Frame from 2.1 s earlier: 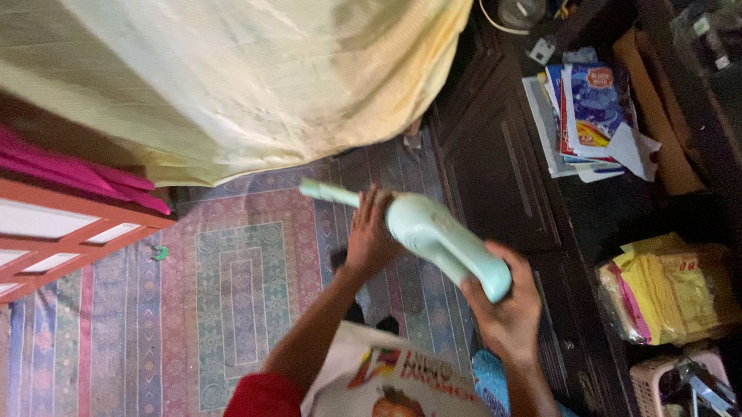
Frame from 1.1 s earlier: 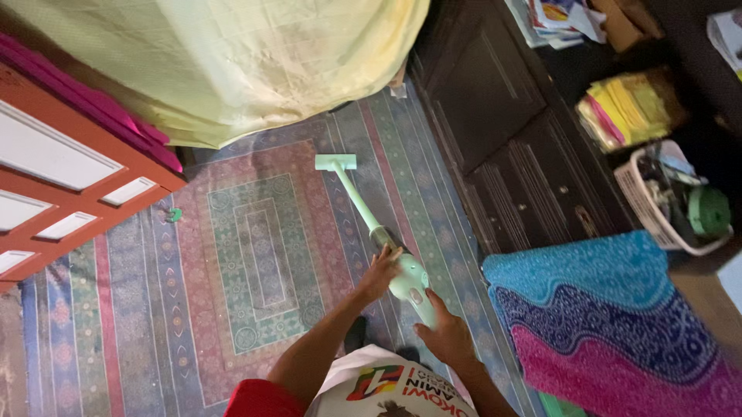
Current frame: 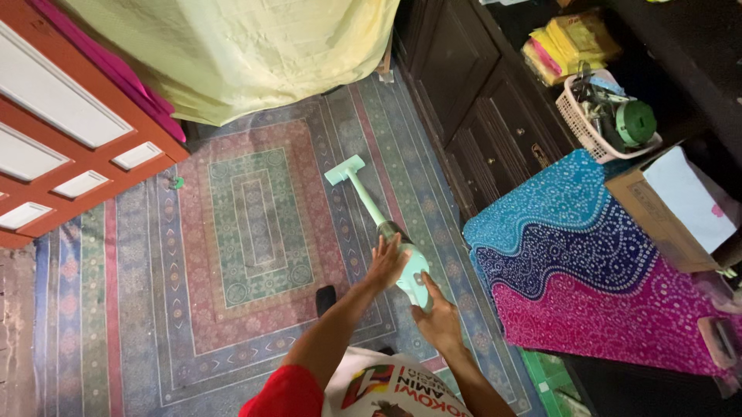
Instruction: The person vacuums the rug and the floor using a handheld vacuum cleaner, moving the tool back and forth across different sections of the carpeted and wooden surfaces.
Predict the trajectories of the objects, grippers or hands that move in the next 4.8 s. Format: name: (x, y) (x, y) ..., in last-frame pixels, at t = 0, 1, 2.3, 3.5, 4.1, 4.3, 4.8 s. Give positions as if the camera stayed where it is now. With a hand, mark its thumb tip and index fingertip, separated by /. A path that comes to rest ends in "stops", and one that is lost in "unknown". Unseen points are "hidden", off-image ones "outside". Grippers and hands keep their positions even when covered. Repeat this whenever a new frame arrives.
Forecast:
mint green handheld vacuum cleaner: (390, 233) (348, 182) (346, 264) (329, 234) (327, 232) (329, 217) (341, 180)
left hand: (411, 248)/(401, 229) (373, 203)/(374, 196) (370, 291)/(375, 274) (339, 260)/(345, 246) (338, 258)/(342, 245) (339, 244)/(344, 229) (345, 204)/(350, 193)
right hand: (412, 306)/(424, 267) (365, 251)/(380, 219) (344, 362)/(374, 321) (337, 328)/(346, 277) (327, 315)/(336, 269) (327, 300)/(338, 255) (334, 253)/(344, 211)

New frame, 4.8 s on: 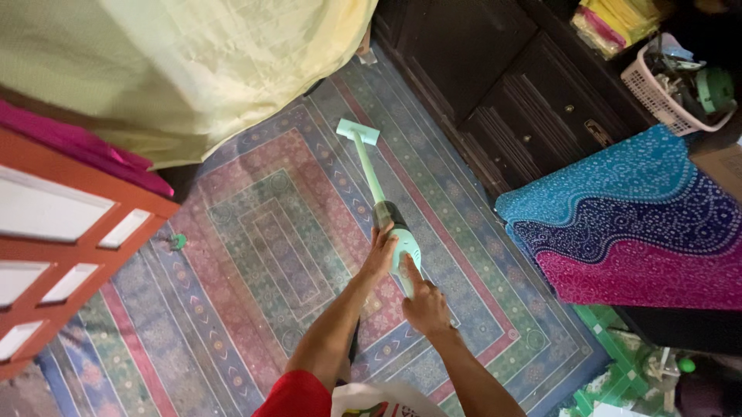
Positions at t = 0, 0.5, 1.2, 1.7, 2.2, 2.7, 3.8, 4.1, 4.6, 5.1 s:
mint green handheld vacuum cleaner: (387, 214) (402, 246) (422, 266) (420, 224) (413, 225) (427, 255) (417, 176) (422, 174) (453, 222) (464, 227)
left hand: (394, 235)/(391, 220) (410, 266)/(405, 248) (438, 282)/(434, 271) (426, 242)/(422, 231) (426, 253)/(424, 242) (440, 280)/(441, 269) (432, 203)/(438, 192) (430, 204)/(443, 194) (473, 246)/(459, 229) (491, 255)/(480, 230)
right hand: (414, 300)/(411, 253) (438, 335)/(431, 287) (463, 364)/(461, 310) (458, 311)/(449, 261) (441, 320)/(441, 265) (448, 361)/(465, 304) (447, 251)/(446, 213) (453, 246)/(451, 207) (496, 308)/(492, 263) (514, 309)/(508, 266)

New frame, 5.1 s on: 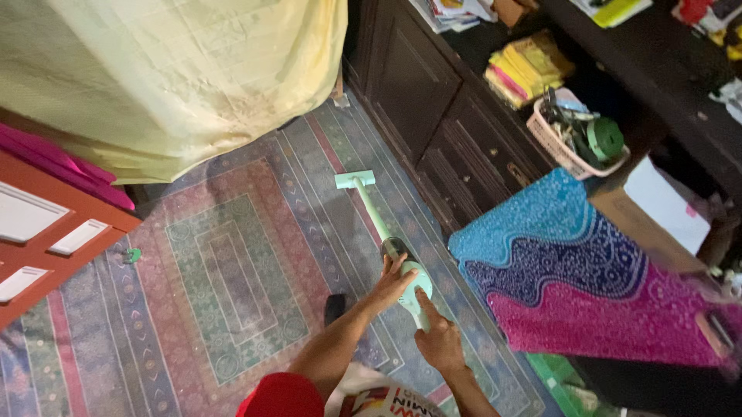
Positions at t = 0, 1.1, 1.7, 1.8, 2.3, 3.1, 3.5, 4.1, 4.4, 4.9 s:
mint green handheld vacuum cleaner: (393, 249) (381, 158) (408, 199) (412, 204) (416, 208) (392, 143) (395, 147) (421, 190) (435, 210) (425, 196)
left hand: (420, 279)/(415, 255) (403, 187)/(411, 174) (431, 220)/(416, 209) (435, 226)/(419, 216) (442, 232)/(440, 219) (412, 161)/(399, 154) (414, 169)/(401, 160) (442, 212)/(426, 200) (460, 239)/(452, 220) (448, 214)/(429, 204)
right hand: (425, 331)/(422, 288) (412, 213)/(407, 179) (446, 262)/(438, 224) (452, 270)/(445, 234) (456, 273)/(448, 237) (428, 195)/(422, 165) (428, 201)/(422, 169) (458, 252)/(451, 214) (475, 280)/(469, 238) (462, 261)/(459, 223)

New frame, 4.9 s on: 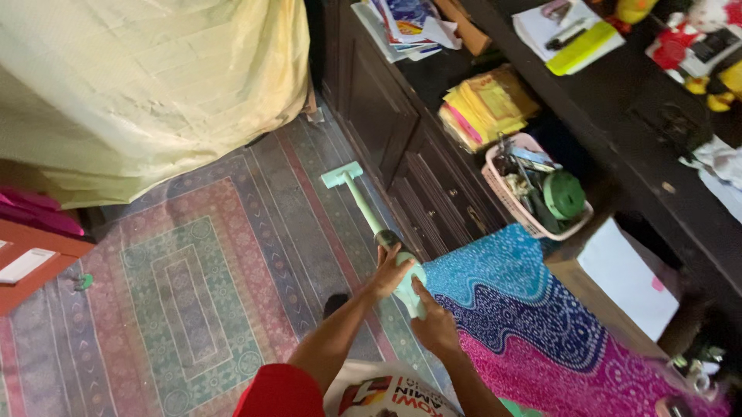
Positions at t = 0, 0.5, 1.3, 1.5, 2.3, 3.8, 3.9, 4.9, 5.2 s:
mint green handheld vacuum cleaner: (387, 241) (360, 193) (362, 194) (369, 209) (372, 232) (385, 238) (388, 243) (362, 186) (360, 186)
left hand: (413, 259)/(396, 243) (387, 222)/(393, 214) (384, 216)/(370, 205) (390, 231)/(375, 216) (393, 252)/(380, 238) (403, 255)/(395, 243) (410, 266)/(407, 253) (384, 209)/(385, 196) (377, 201)/(376, 194)
right hand: (418, 321)/(418, 278) (386, 262)/(387, 225) (386, 262)/(387, 224) (392, 280)/(394, 240) (390, 310)/(399, 271) (408, 317)/(412, 275) (413, 327)/(418, 283) (379, 248)/(387, 209) (389, 231)/(386, 233)

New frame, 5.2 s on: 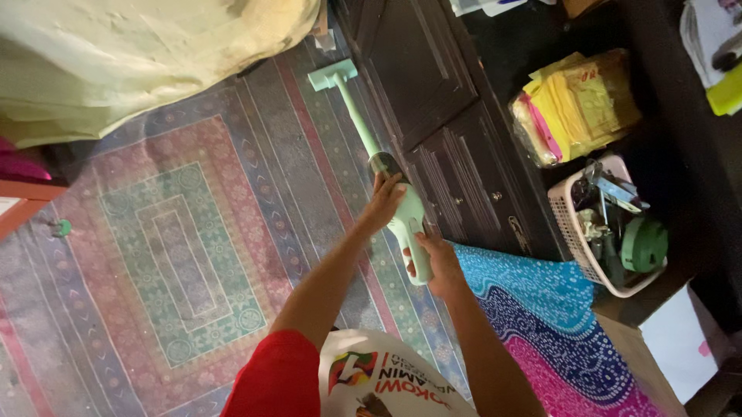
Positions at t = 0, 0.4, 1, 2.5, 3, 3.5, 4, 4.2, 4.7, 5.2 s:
mint green handheld vacuum cleaner: (385, 168) (400, 200) (440, 270) (382, 160) (398, 207) (418, 266) (414, 249) (401, 226) (386, 175) (394, 201)
left hand: (403, 186)/(400, 173) (418, 227)/(412, 210) (460, 305)/(451, 282) (402, 182)/(396, 167) (420, 231)/(412, 212) (435, 290)/(427, 266) (430, 272)/(421, 253) (418, 253)/(414, 233) (403, 198)/(399, 181) (412, 226)/(406, 208)
right hand: (420, 235)/(413, 232) (431, 266)/(422, 282) (458, 376)/(474, 340) (403, 220)/(411, 209) (429, 271)/(425, 272) (448, 333)/(436, 353) (445, 314)/(436, 334) (422, 303)/(419, 307) (407, 254)/(428, 217) (415, 289)/(438, 247)

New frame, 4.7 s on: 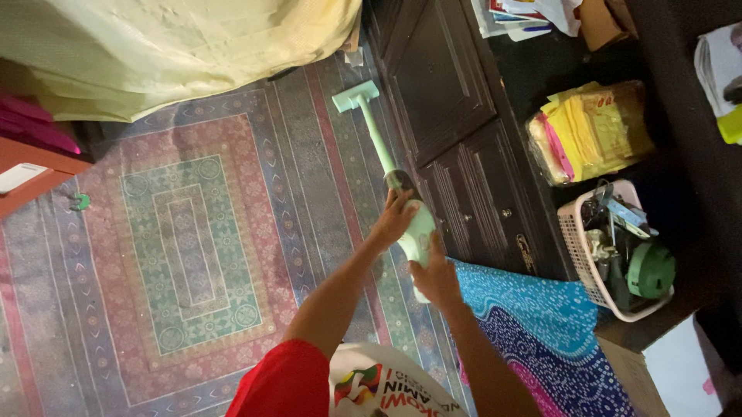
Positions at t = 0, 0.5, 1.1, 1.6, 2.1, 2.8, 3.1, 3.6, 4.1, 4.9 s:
mint green handheld vacuum cleaner: (400, 184) (405, 210) (413, 263) (415, 242) (408, 209) (421, 254) (416, 243) (390, 201) (389, 170) (406, 229)
left hand: (414, 208)/(411, 192) (420, 237)/(415, 219) (421, 284)/(418, 263) (425, 263)/(418, 245) (418, 231)/(411, 214) (428, 278)/(439, 266) (425, 264)/(428, 254) (395, 234)/(408, 221) (397, 195)/(404, 185) (418, 245)/(410, 231)
right hand: (412, 262)/(436, 229) (416, 299)/(444, 260) (422, 368)/(453, 322) (430, 329)/(454, 293) (425, 298)/(447, 258) (439, 354)/(464, 312) (433, 342)/(457, 299) (392, 289)/(420, 254) (389, 247)/(420, 216) (414, 324)/(440, 284)

